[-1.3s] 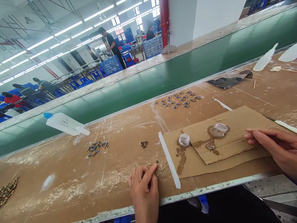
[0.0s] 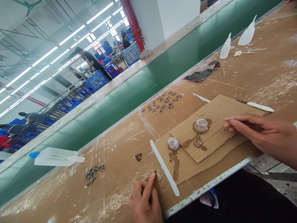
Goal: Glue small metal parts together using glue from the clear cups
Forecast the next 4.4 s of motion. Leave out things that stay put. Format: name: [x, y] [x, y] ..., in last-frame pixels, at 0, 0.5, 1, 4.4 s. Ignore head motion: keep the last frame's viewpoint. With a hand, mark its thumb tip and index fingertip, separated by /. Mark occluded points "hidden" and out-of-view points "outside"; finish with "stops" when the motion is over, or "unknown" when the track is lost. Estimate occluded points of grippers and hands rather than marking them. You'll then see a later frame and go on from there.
thin wooden toothpick: [226, 123] [225, 123] [225, 123] [239, 113]
right hand: [235, 122]/[228, 125] [233, 122]/[227, 125] [232, 125]/[227, 124] [249, 114]/[237, 116]

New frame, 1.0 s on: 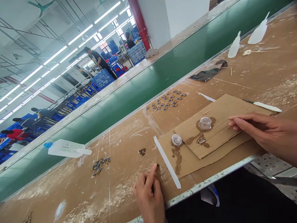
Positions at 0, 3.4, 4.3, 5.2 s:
thin wooden toothpick: [229, 121] [244, 111] [249, 106] [253, 104]
right hand: [235, 122]/[230, 122] [254, 112]/[241, 114] [258, 108]/[246, 110] [265, 107]/[251, 109]

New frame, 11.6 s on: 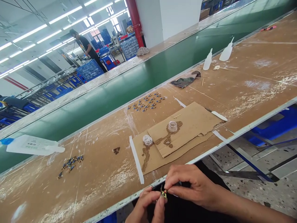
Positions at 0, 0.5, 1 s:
thin wooden toothpick: [171, 193] [173, 194] [192, 131]
small gold metal ornament: [163, 193] [164, 192] [126, 130]
right hand: [168, 191]/[165, 192] [171, 192]/[167, 193] [199, 135]/[193, 132]

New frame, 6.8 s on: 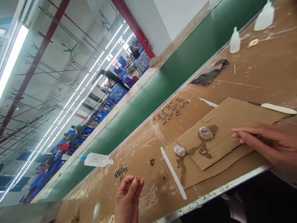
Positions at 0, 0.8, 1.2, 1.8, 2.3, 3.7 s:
thin wooden toothpick: hidden [244, 123] [245, 119] [250, 117] [251, 117] [243, 126]
small gold metal ornament: [137, 178] [180, 144] [200, 128] [204, 123] [205, 124] [164, 173]
left hand: [136, 180]/[133, 179] [182, 144]/[173, 144] [206, 129]/[193, 129] [207, 125]/[199, 126] [209, 124]/[200, 126] [162, 173]/[158, 176]

